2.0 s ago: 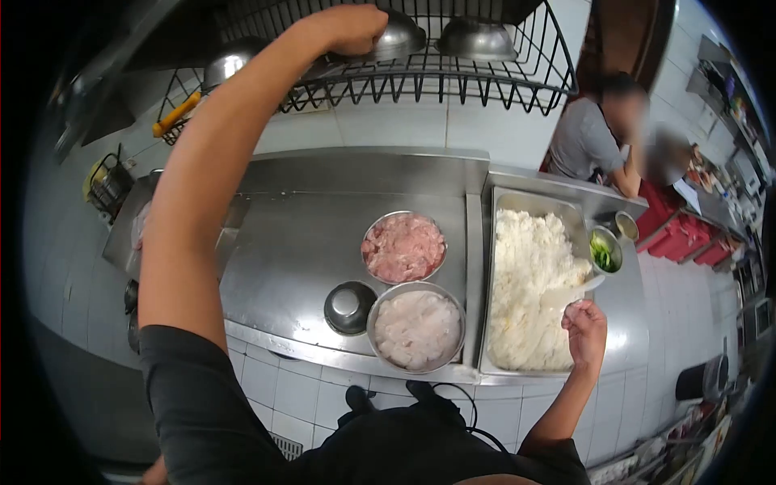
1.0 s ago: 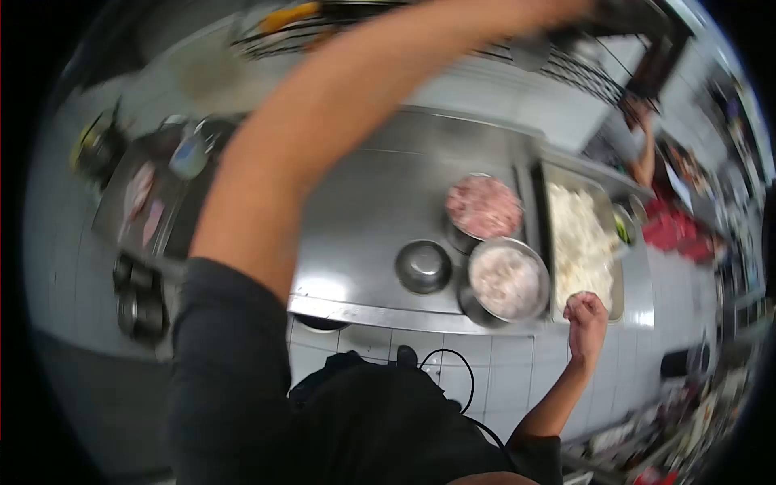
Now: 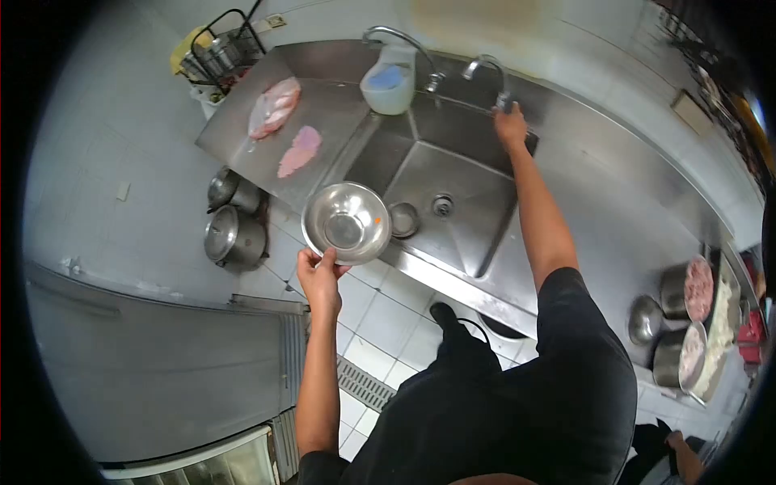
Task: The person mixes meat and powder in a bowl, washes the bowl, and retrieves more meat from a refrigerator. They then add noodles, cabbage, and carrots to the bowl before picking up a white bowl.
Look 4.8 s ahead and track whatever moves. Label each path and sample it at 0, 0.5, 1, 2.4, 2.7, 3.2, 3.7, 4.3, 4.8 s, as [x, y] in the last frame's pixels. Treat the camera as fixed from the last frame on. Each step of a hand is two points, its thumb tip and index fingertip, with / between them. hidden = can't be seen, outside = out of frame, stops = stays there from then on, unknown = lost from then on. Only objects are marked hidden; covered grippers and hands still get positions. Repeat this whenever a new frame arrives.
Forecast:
steel mixing bowl: [347, 223] [381, 167] [439, 170] [440, 154] [451, 155] [442, 214] [450, 217] [631, 339] [670, 367]
pale raw meat slices: hidden hidden hidden hidden hidden hidden hidden [695, 349] [727, 346]
left hand: [331, 247]/[323, 257] [366, 181]/[357, 183] [416, 174]/[412, 173] [422, 157]/[418, 155] [434, 159]/[434, 152] [422, 221]/[428, 216] [410, 229]/[405, 230] [606, 348]/[606, 345] [654, 371]/[653, 366]
right hand: [493, 111]/[512, 105] [432, 136]/[431, 136] [442, 142]/[438, 141] [454, 190]/[451, 184] [451, 127]/[451, 127] [496, 123]/[504, 119] [702, 333]/[703, 333] [701, 339]/[703, 336] [738, 350]/[737, 346]

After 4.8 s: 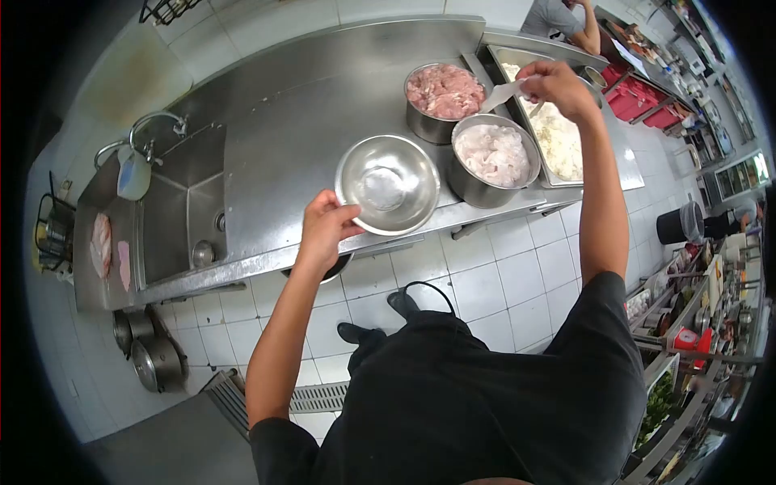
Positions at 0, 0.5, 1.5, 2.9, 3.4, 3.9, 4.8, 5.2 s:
steel mixing bowl: [387, 184] [367, 193] [379, 193] [199, 269] [137, 315] [119, 357] [190, 465] [197, 477]
pale raw meat slices: [500, 96] [362, 204] [377, 201] [204, 278] [140, 321] [122, 358] [192, 464] [197, 474]
gray refrigerator door: [164, 449] [164, 449] [164, 449] [164, 449] hidden outside outside outside
left hand: [357, 207]/[348, 204] [343, 217]/[335, 214] [352, 218]/[344, 216] [187, 305]/[192, 304] unknown
right hand: [523, 84]/[519, 83] [419, 143]/[410, 134] [505, 160]/[506, 155] [218, 235]/[215, 230] [133, 295]/[133, 292] [110, 336]/[110, 337] [173, 454]/[175, 454] [182, 469]/[185, 465]

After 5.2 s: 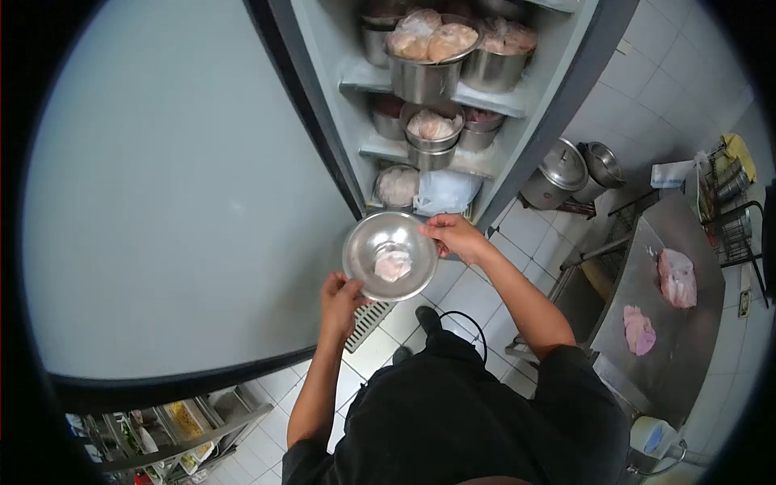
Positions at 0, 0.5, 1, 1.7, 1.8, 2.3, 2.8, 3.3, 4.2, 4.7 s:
steel mixing bowl: [389, 256] [373, 239] [384, 220] [406, 205] [406, 205] [410, 135] [418, 135] [454, 112] stops
pale raw meat slices: [392, 264] [376, 248] [384, 229] [407, 214] [406, 214] [410, 148] [417, 144] [448, 117] [445, 123] [445, 123]
left hand: [356, 284]/[351, 282] [343, 265]/[338, 266] [349, 243]/[345, 241] [368, 230]/[361, 228] [367, 231]/[360, 228] [373, 154]/[367, 153] [380, 151]/[376, 149] [421, 115]/[419, 112] stops
right hand: [421, 231]/[424, 236] [502, 72]/[502, 72] [474, 38]/[477, 47] [472, 32]/[468, 34] [472, 32]/[468, 34] [452, 10]/outside outside outside outside [380, 9]/outside

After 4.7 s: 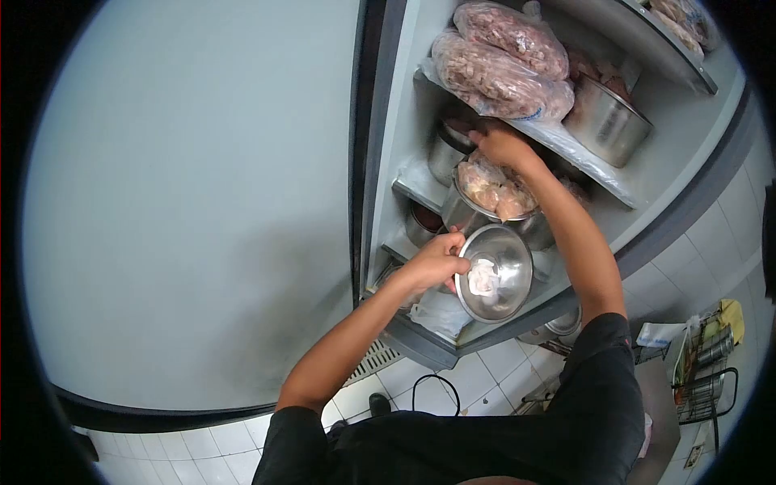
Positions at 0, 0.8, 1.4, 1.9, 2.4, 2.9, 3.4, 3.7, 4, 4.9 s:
steel mixing bowl: [493, 273] [495, 274] [493, 274] [491, 274] [489, 276] [458, 296] [438, 299] [433, 296] [428, 289] hidden
pale raw meat slices: [483, 279] [482, 279] [482, 280] [479, 280] [477, 284] [456, 311] [436, 312] [433, 307] [428, 299] hidden
white squid pieces: hidden hidden hidden hidden [445, 144] [473, 243] [460, 268] [446, 281] [427, 288] hidden
left hand: [467, 267]/[464, 261] [468, 268]/[463, 263] [467, 267]/[462, 261] [466, 267]/[461, 261] [466, 269]/[461, 262] [422, 298]/[421, 287] [405, 312]/[403, 302] [401, 312]/[396, 303] [401, 299]/[391, 291] unknown
right hand: [472, 133]/[476, 118] [443, 150]/[445, 139] [443, 154]/[452, 145] [454, 136]/[452, 129] [453, 129]/[452, 122] [478, 233]/[475, 226] [463, 266]/[459, 256] [454, 274]/[446, 266] [419, 237]/[409, 234] unknown

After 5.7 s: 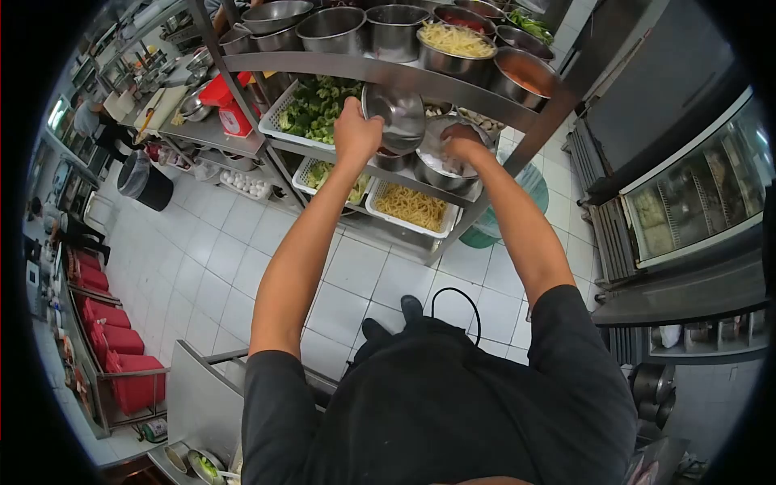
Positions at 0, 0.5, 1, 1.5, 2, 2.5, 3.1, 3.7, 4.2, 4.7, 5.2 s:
steel mixing bowl: [393, 118] [347, 148] [342, 170] [335, 176] [328, 183] [335, 183] [349, 186] [286, 191] [197, 189] [142, 197] [119, 187]
pale raw meat slices: [447, 158] hidden hidden hidden hidden hidden hidden [288, 200] [196, 192] [142, 198] [120, 188]
white squid pieces: [451, 158] hidden hidden hidden hidden hidden hidden [290, 180] [194, 186] [140, 195] [119, 186]
left hand: [377, 118]/[364, 117] [324, 167]/[316, 166] [317, 192]/[311, 188] [311, 197]/[305, 194] [306, 205]/[299, 203] [311, 205]/[305, 201] [329, 201]/[323, 197] [276, 211]/[270, 208] [193, 207]/[190, 207] [141, 210]/[139, 213] [113, 199]/[112, 201]
right hand: [446, 150]/[445, 140] [434, 154]/[438, 136] [434, 156]/[444, 137] [441, 158]/[450, 137] [438, 158]/[441, 134] [434, 161]/[438, 141] [451, 144]/[453, 125] [296, 183]/[290, 166] [194, 174]/[189, 172] [140, 187]/[138, 188] [126, 175]/[129, 172]

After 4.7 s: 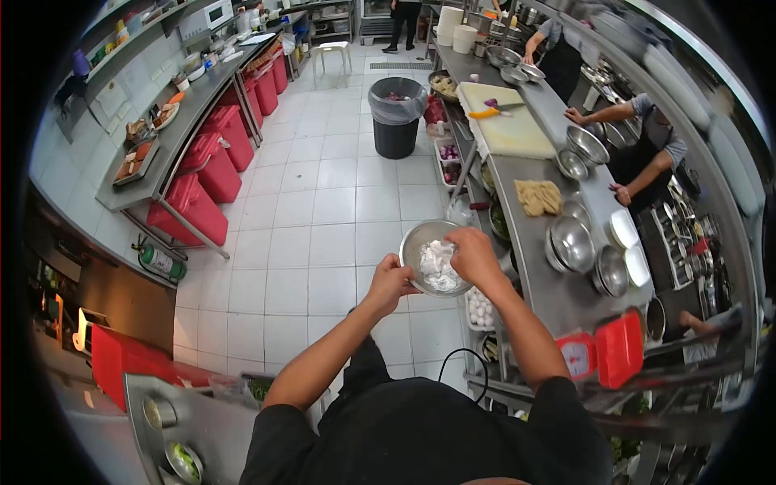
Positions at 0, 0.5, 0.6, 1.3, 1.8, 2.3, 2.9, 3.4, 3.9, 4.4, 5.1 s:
steel mixing bowl: [438, 258] [399, 116] [400, 106] [424, 90] [429, 98] [432, 101] [436, 107] [433, 93] [432, 94] [427, 71] [487, 78]
pale raw meat slices: [438, 264] [399, 120] [400, 109] [423, 91] [428, 98] [429, 101] [433, 107] [429, 93] [428, 93] [420, 71] [480, 80]
white squid pieces: [440, 257] [401, 116] [402, 106] [425, 90] [430, 98] [432, 100] [435, 107] [431, 92] [430, 93] [420, 70] [480, 78]
handful of pale yellow food chunks: hidden hidden hidden [443, 88] [443, 88] [445, 99] [444, 84] [436, 96] [434, 97] [429, 74] [491, 81]
left hand: [413, 272]/[406, 266] [376, 119]/[372, 116] [379, 108]/[376, 106] [416, 73]/[418, 70] [437, 89]/[442, 89] [446, 96]/[448, 97] [440, 81]/[442, 82] [450, 97]/[453, 96] [440, 80]/[442, 80] [424, 63]/[429, 62] [481, 71]/[482, 73]
right hand: [456, 252]/[449, 240] [425, 122]/[429, 122] [422, 112]/[425, 113] [433, 94]/[436, 94] [432, 99]/[435, 102] [432, 100]/[435, 104] [435, 105]/[442, 111] [433, 93]/[436, 97] [432, 95]/[435, 98] [427, 79]/[430, 82] [473, 74]/[474, 78]

